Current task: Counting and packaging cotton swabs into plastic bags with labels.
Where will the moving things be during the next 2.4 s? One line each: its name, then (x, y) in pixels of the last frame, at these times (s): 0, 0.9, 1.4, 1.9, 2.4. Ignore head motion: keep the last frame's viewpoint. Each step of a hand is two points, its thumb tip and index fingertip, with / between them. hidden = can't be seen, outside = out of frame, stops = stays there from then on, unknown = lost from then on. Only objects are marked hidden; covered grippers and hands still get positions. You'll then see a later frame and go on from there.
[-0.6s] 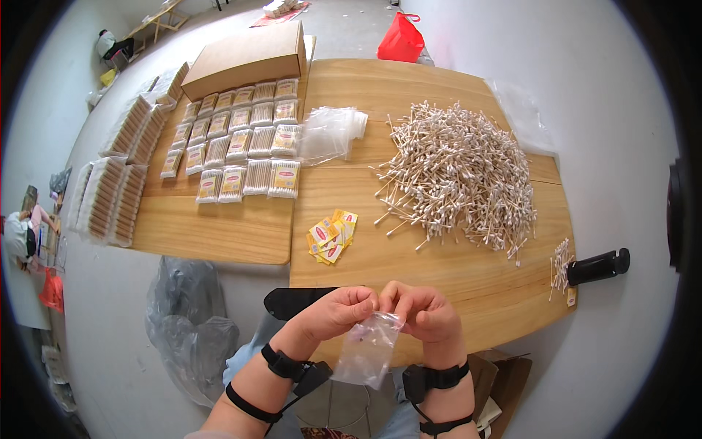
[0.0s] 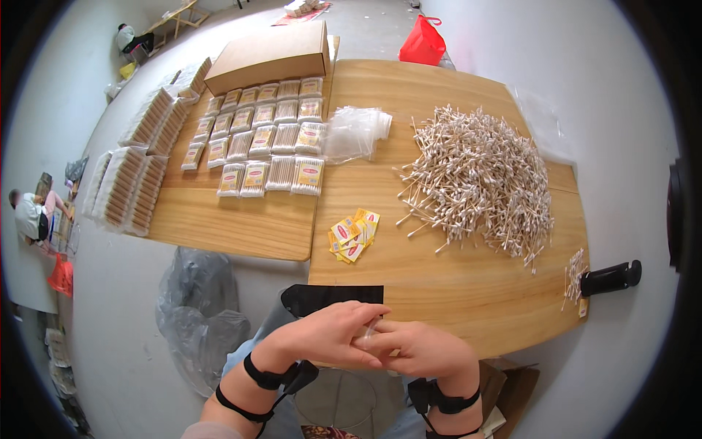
small clear plastic bag: (370, 330) (312, 309) (286, 297) (301, 299) (301, 299)
small bunch of cotton swabs: hidden hidden hidden (453, 228) (441, 245)
left hand: (379, 355)/(389, 311) (285, 300)/(295, 289) (317, 304)/(336, 269) (328, 320)/(352, 278) (375, 290)/(385, 267)
right hand: (384, 362)/(361, 347) (405, 313)/(398, 285) (414, 299)/(406, 278) (433, 258)/(445, 227) (432, 272)/(443, 257)

